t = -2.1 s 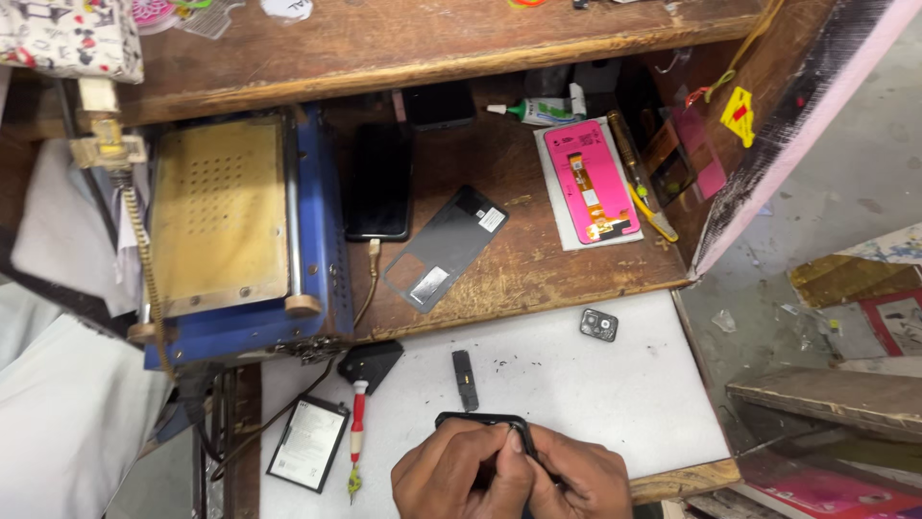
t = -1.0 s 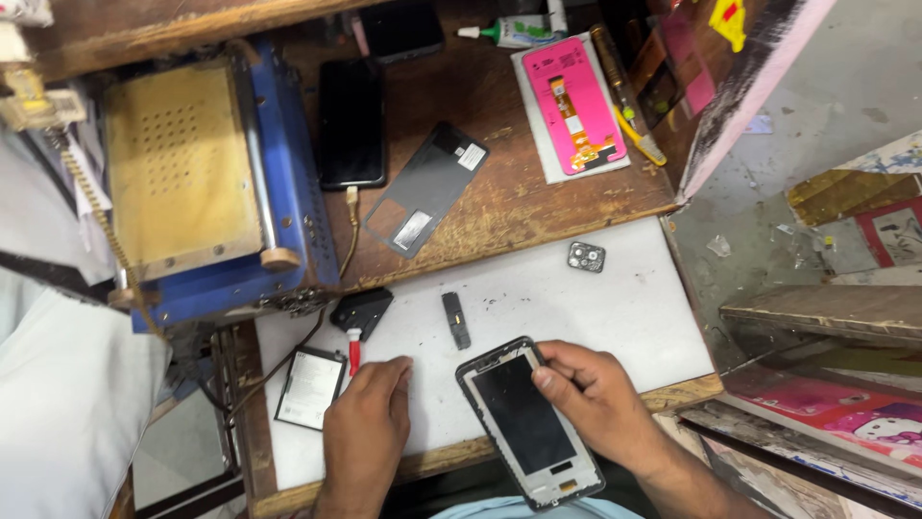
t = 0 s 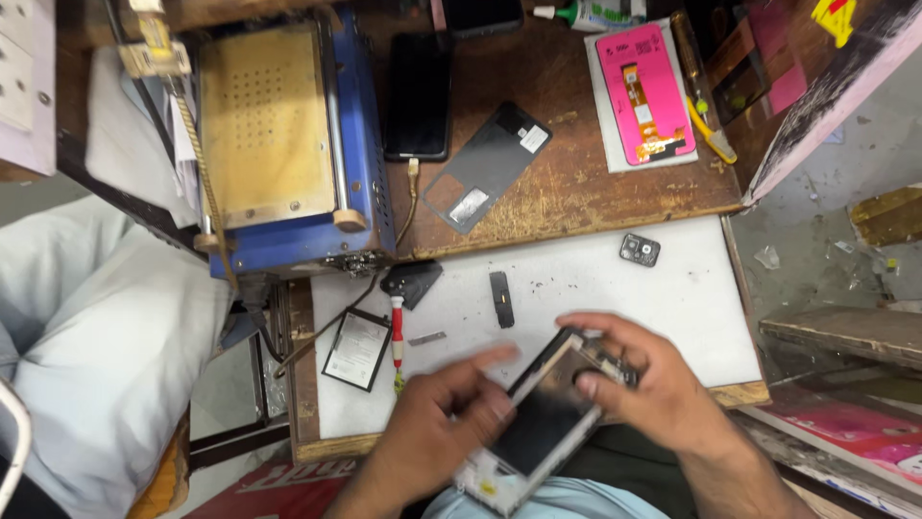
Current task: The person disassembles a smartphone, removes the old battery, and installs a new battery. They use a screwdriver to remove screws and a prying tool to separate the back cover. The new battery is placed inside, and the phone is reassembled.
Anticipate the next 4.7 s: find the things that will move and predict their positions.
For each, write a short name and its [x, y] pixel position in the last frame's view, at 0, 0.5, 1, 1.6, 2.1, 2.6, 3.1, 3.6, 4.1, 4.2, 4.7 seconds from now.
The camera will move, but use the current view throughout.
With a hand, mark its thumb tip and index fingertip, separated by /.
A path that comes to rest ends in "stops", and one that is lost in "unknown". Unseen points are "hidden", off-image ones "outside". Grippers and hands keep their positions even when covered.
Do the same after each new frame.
black smartphone frame: [545, 421] [554, 334] [535, 329] [577, 362] [552, 369] [558, 369] [555, 376] [554, 374] [550, 368] stops
thin metal blade: [428, 339] [428, 339] [428, 339] [428, 339] [442, 328] hidden hidden hidden hidden [553, 293] [556, 301]
left hand: [499, 410]/[506, 366] [478, 370]/[474, 321] [456, 365]/[449, 320] [437, 368]/[425, 332] [433, 341]/[432, 330] [557, 303]/[557, 285] [574, 310]/[561, 313] [578, 313]/[569, 312] [563, 283]/[562, 279] [532, 275]/[525, 266] [551, 305]/[550, 285]
right hand: [585, 387]/[570, 322] [615, 346]/[622, 305] [621, 375]/[628, 284] [645, 332]/[632, 294] [592, 343]/[585, 309] [580, 341]/[580, 312] [583, 350]/[581, 316] [583, 351]/[584, 317] [585, 341]/[582, 318] [585, 339]/[585, 314] [579, 337]/[584, 311]

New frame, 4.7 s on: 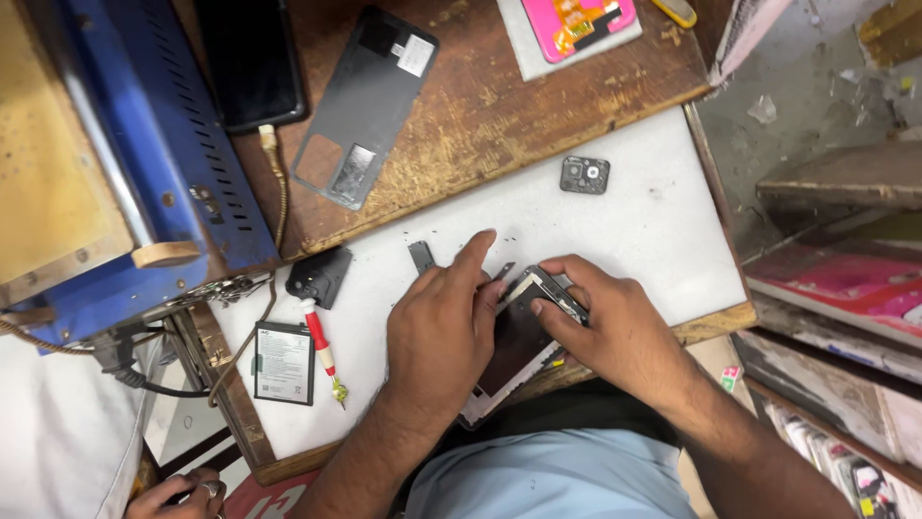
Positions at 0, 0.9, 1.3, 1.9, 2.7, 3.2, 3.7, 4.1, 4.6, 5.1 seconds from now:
thin metal blade: [503, 272] [495, 271] [492, 270] [466, 257] stops
left hand: [496, 283]/[490, 257] [521, 284]/[514, 265] [486, 282]/[484, 266] outside unknown

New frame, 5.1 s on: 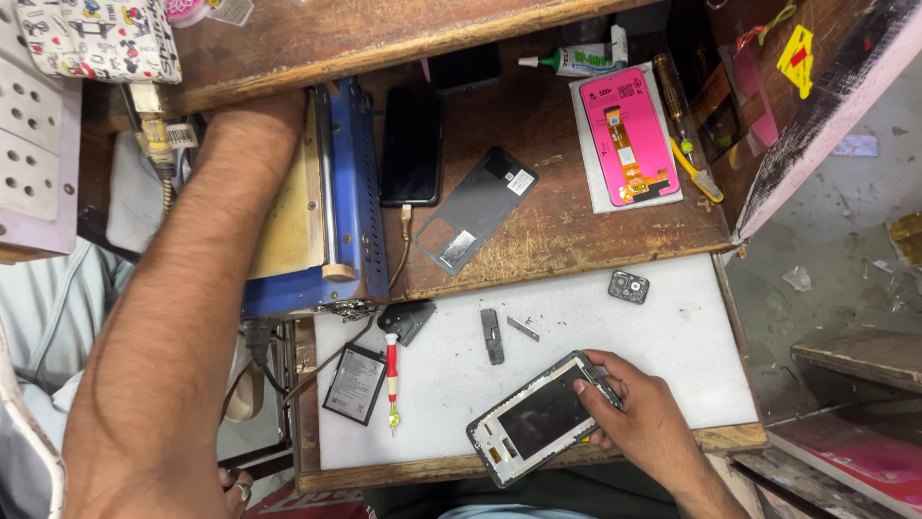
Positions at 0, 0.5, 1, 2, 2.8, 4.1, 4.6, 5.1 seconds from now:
black smartphone frame: [543, 418] [543, 415] [546, 416] [556, 411] stops
yellow-handled cutting pliers: hidden hidden [452, 394] [562, 353] [565, 353] [535, 365] [576, 350] [571, 353]
left hand: [296, 59]/[282, 51] [292, 143]/[273, 139] [402, 477]/[408, 434] [553, 375]/[545, 340] [556, 376]/[544, 345] [522, 387]/[526, 343] [548, 378]/[566, 338] [545, 382]/[560, 340]

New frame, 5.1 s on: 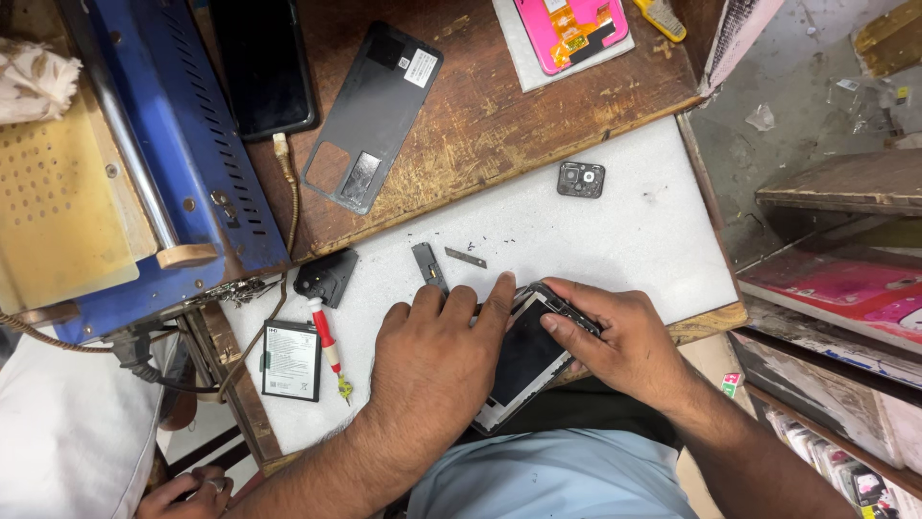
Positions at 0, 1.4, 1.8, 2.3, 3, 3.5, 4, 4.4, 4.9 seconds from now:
black smartphone frame: [520, 358] [524, 364] [526, 369] [526, 372] [523, 356] [510, 340] [500, 344] [468, 341] [457, 345]
yellow-handled cutting pliers: [516, 298] [499, 310] [512, 316] hidden hidden [306, 65] stops
left hand: [497, 330]/[506, 277] [496, 332]/[496, 283] [496, 331]/[504, 288] [484, 309]/[485, 267] [416, 127]/[401, 87] [343, 240]/[334, 214] [447, 277]/[451, 264] [431, 356]/[419, 353] [503, 310]/[495, 292]
right hand: [548, 323]/[542, 284] [552, 323]/[545, 287] [554, 330]/[546, 292] [560, 319]/[546, 288] [563, 309]/[550, 277] [565, 300]/[550, 271] [552, 305]/[541, 272] [524, 330]/[519, 291] [524, 330]/[512, 291]

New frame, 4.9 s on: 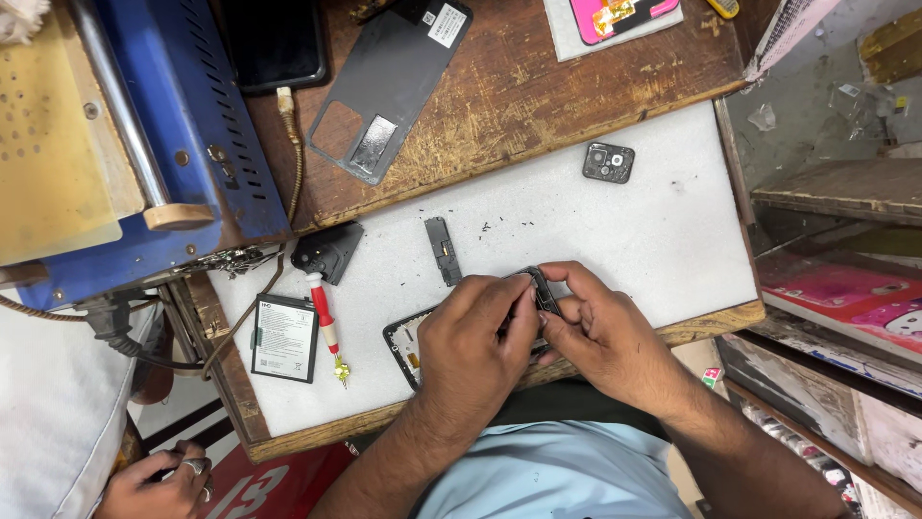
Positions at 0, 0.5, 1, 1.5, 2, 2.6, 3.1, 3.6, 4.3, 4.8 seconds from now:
thin metal blade: hidden hidden hidden [472, 343] [498, 321] [529, 295] [530, 297] hidden hidden hidden
left hand: [532, 296]/[525, 276] [532, 291]/[525, 278] [534, 288]/[521, 285] [476, 343]/[470, 336] [487, 350]/[480, 343] [531, 303]/[523, 285] [535, 300]/[526, 282] [537, 286]/[523, 292] [539, 286]/[527, 295] [555, 293]/[543, 294]
right hand: [545, 318]/[533, 276] [548, 322]/[536, 274] [554, 329]/[539, 276] [542, 327]/[541, 283] [541, 325]/[541, 282] [547, 328]/[537, 284] [551, 331]/[542, 283] [552, 331]/[541, 285] [555, 331]/[543, 286] [565, 332]/[553, 282]

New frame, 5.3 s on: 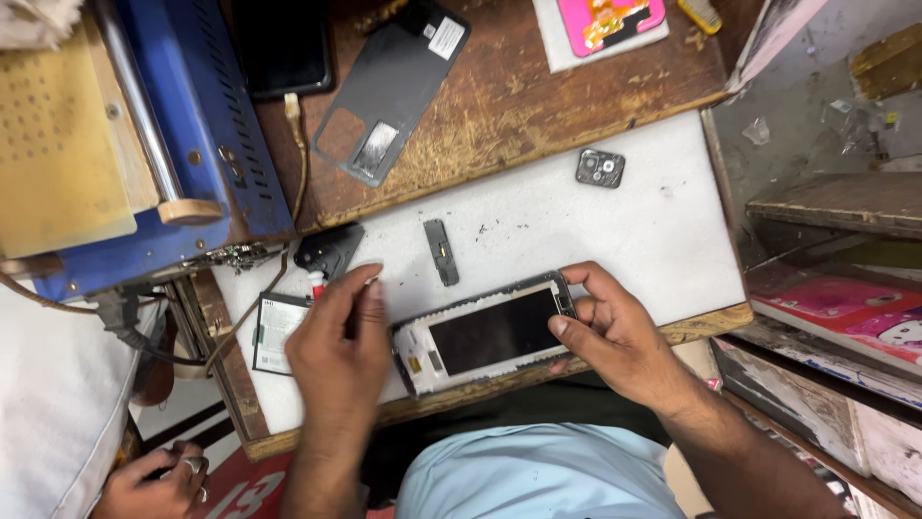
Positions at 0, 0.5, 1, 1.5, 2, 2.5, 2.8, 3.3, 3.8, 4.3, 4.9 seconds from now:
black smartphone frame: [484, 333] [599, 444] [499, 396] [499, 324] [459, 304] [695, 474] [668, 261] [666, 249] [667, 257] [655, 269] [700, 314]
thin metal blade: [369, 283] [325, 298] stops
red and white screwdriver: [318, 290] [312, 340] stops
pink-backed replacement screen: [611, 17] [611, 17] [611, 17] [611, 17] [611, 17] [611, 17] [611, 17] outside outside [369, 170] [430, 358]
left hand: [384, 288]/[376, 269] [573, 439]/[555, 400] [514, 293]/[499, 320] [478, 398]/[445, 314] [377, 384]/[464, 319] [544, 467]/[516, 364] [610, 340]/[585, 253] outside outside [333, 168]/[412, 112] [482, 494]/[370, 326]
right hand: [557, 321]/[547, 289] [610, 437]/[596, 389] [547, 342]/[529, 303] [571, 290]/[555, 265] [632, 261]/[626, 232] [787, 413]/[684, 294] [790, 240]/[742, 138] [797, 194]/[719, 127] [787, 200]/[712, 133] [805, 224]/[721, 134] [836, 356]/[777, 219]

